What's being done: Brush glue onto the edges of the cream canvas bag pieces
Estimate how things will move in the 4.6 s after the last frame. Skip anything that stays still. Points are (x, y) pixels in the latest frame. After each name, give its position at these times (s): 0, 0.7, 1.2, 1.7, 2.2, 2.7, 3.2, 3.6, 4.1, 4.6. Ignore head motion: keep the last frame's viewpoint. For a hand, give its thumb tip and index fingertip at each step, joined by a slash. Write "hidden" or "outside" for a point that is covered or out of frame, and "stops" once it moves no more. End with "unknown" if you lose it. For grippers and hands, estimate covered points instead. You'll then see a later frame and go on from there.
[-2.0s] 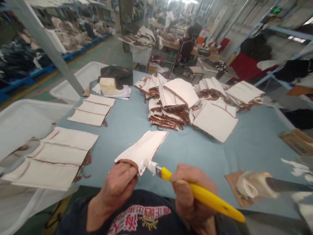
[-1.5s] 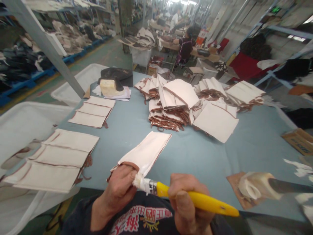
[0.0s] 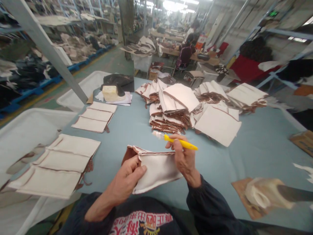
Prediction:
yellow-handled glue brush: (175, 141) (172, 162) (185, 170) (191, 223) outside (190, 216) (175, 207) (193, 170) (187, 176) (164, 156)
cream canvas bag piece with brown trim: (154, 170) (152, 185) (152, 188) (135, 166) (142, 165) (139, 162) (141, 158) (148, 164) (152, 175) (141, 171)
left hand: (152, 168)/(154, 163) (146, 179)/(150, 175) (141, 180)/(147, 179) (132, 188)/(140, 199) (135, 188)/(141, 200) (135, 184)/(139, 195) (136, 179)/(140, 191) (144, 171)/(145, 182) (147, 172)/(153, 179) (149, 182)/(151, 189)
right hand: (177, 140)/(171, 139) (172, 158)/(163, 162) (181, 168)/(169, 169) (176, 222)/(166, 219) outside/(160, 234) (169, 219)/(161, 222) (167, 196)/(159, 204) (191, 164)/(181, 172) (176, 170)/(167, 176) (164, 155)/(158, 154)

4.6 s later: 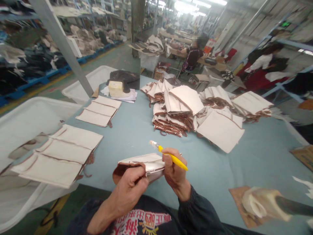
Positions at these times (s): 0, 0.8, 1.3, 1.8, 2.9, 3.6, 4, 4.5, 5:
yellow-handled glue brush: (169, 155) (198, 179) (199, 191) (205, 187) (207, 223) (197, 227) (200, 189) (184, 195) (168, 139)
cream canvas bag piece with brown trim: (145, 167) (151, 172) (155, 183) (164, 197) (145, 158) (146, 159) (149, 162) (145, 157) (153, 164)
left hand: (152, 179)/(153, 186) (151, 167)/(149, 167) (154, 181)/(151, 185) (159, 186)/(153, 197) (147, 181)/(152, 189) (143, 178)/(150, 186) (143, 177)/(150, 184) (143, 173)/(150, 178) (142, 177)/(144, 189)
right hand: (169, 154)/(162, 152) (198, 178)/(186, 178) (186, 189)/(173, 189) (203, 189)/(186, 190) (195, 214)/(181, 215) (186, 214)/(173, 217) (189, 184)/(178, 188) (177, 189)/(168, 196) (165, 140)/(160, 135)

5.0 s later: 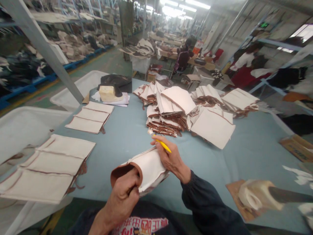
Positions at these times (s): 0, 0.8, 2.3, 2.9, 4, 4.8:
yellow-handled glue brush: (160, 142) (167, 155) (193, 170) (183, 161) (162, 170) (176, 195)
cream canvas bag piece with brown trim: (145, 170) (152, 163) (140, 178) hidden (144, 186) (127, 163)
left hand: (135, 185)/(136, 197) (138, 163)/(137, 169) (135, 177)/(131, 186) unknown
right hand: (157, 143)/(152, 139) (165, 156)/(158, 152) (194, 164)/(178, 166) (166, 155)/(159, 162) (152, 171)/(146, 174) (160, 190)/(152, 192)

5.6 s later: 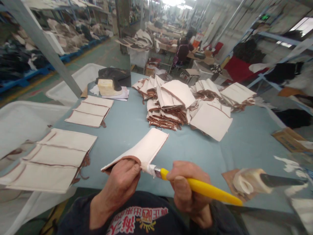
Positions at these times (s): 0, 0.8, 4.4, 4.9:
yellow-handled glue brush: (190, 183) (179, 160) (258, 197) (263, 204)
left hand: (136, 167)/(143, 175) (135, 162)/(141, 168) unknown
right hand: (173, 174)/(164, 181) (171, 152)/(163, 158) (254, 194)/(254, 192) (262, 195)/(260, 196)

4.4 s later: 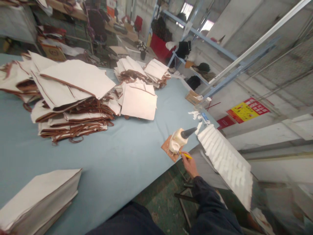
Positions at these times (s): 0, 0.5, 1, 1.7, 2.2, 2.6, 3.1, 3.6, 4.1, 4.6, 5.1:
yellow-handled glue brush: (183, 154) (187, 155) (169, 164) outside (7, 225) (35, 207) outside outside (13, 206) hidden outside
cream canvas bag piece with brown trim: hidden hidden (14, 220) outside outside outside outside outside outside outside outside

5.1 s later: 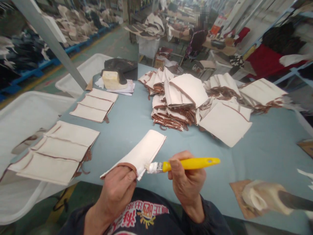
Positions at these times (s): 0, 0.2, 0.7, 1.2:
yellow-handled glue brush: (182, 165) (176, 180) (185, 159) (181, 160)
cream canvas bag piece with brown trim: (138, 155) (138, 155) (146, 167) (147, 170)
left hand: (130, 174)/(138, 181) (130, 174)/(138, 183) (140, 165)/(143, 158) (141, 168)/(144, 163)
right hand: (170, 159)/(168, 166) (160, 174)/(157, 180) (188, 150)/(177, 156) (184, 150)/(175, 156)

